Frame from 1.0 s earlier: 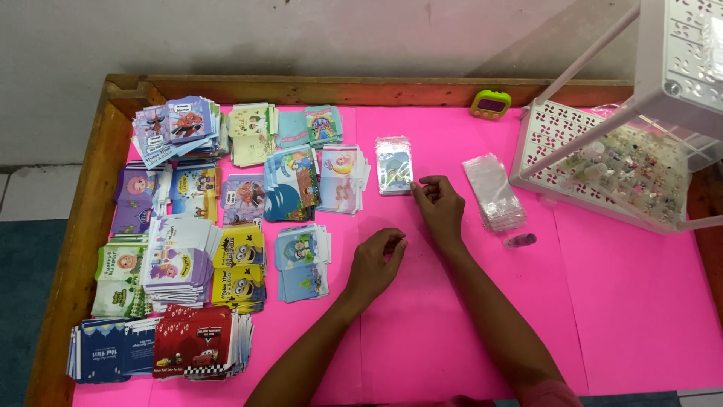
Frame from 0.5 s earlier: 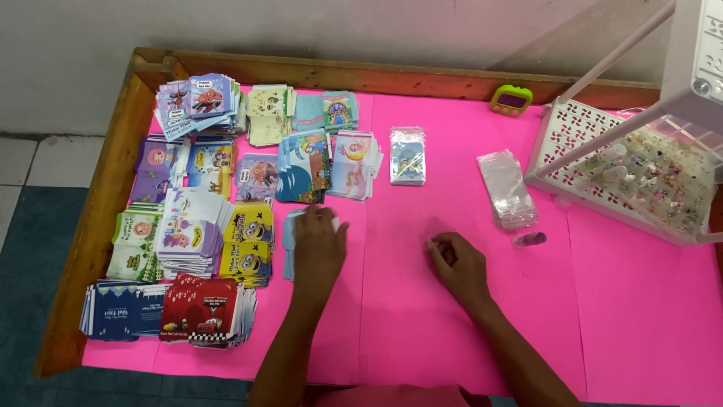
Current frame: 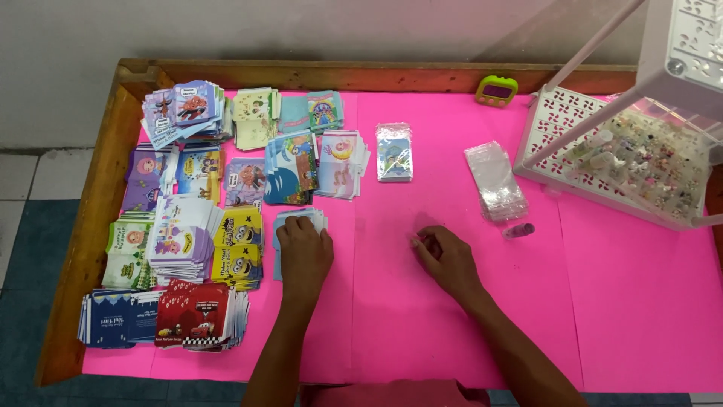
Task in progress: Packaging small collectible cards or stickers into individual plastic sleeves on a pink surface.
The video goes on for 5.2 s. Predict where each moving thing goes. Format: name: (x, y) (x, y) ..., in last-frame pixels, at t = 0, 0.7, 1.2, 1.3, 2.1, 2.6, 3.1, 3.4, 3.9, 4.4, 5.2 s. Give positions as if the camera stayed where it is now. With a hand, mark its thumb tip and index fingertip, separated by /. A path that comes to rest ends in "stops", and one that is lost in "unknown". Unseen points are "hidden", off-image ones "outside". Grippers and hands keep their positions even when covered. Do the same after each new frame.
blue cartoon envelope card with white back: (295, 244) (300, 244) (398, 253) (403, 245) (401, 233) (400, 230) stops
small purple glue stick: (519, 231) (519, 231) (519, 231) (519, 231) (448, 248) (437, 257) (439, 241) (421, 224) (416, 221) (438, 255) (430, 266)
left hand: (324, 231)/(308, 229) (325, 227)/(318, 237) (407, 232)/(401, 228) (405, 216)/(400, 200) (405, 250)/(405, 240) (400, 247)/(408, 236) (401, 249)/(409, 238) (400, 248)/(408, 237) (400, 248)/(408, 238) (401, 249)/(408, 238) (401, 248)/(403, 233)
right hand: (416, 242)/(420, 237) (416, 243)/(421, 235) (462, 224)/(460, 220) (476, 235)/(481, 230) (440, 248)/(443, 235) (425, 255)/(427, 243) (429, 238)/(432, 228) (411, 221)/(412, 211) (406, 219)/(407, 208) (423, 253)/(428, 242) (417, 267)/(416, 256)

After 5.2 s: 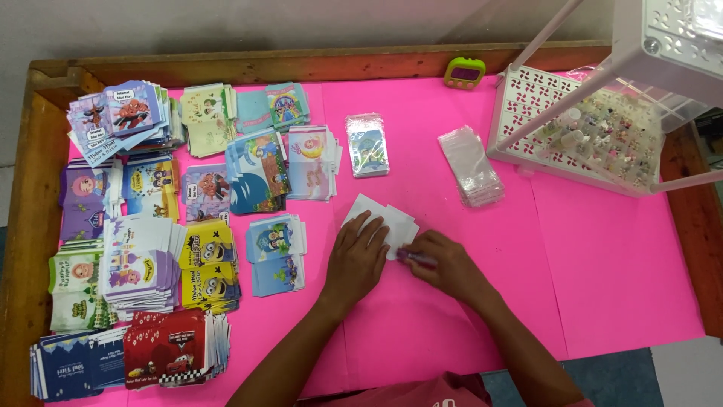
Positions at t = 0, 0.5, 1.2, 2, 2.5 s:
small purple glue stick: (417, 258) (404, 216) (411, 221) (422, 250) (414, 222)
right hand: (405, 263)/(403, 251) (397, 216)/(397, 207) (401, 223)/(402, 211) (408, 252)/(410, 241) (405, 223)/(405, 214)

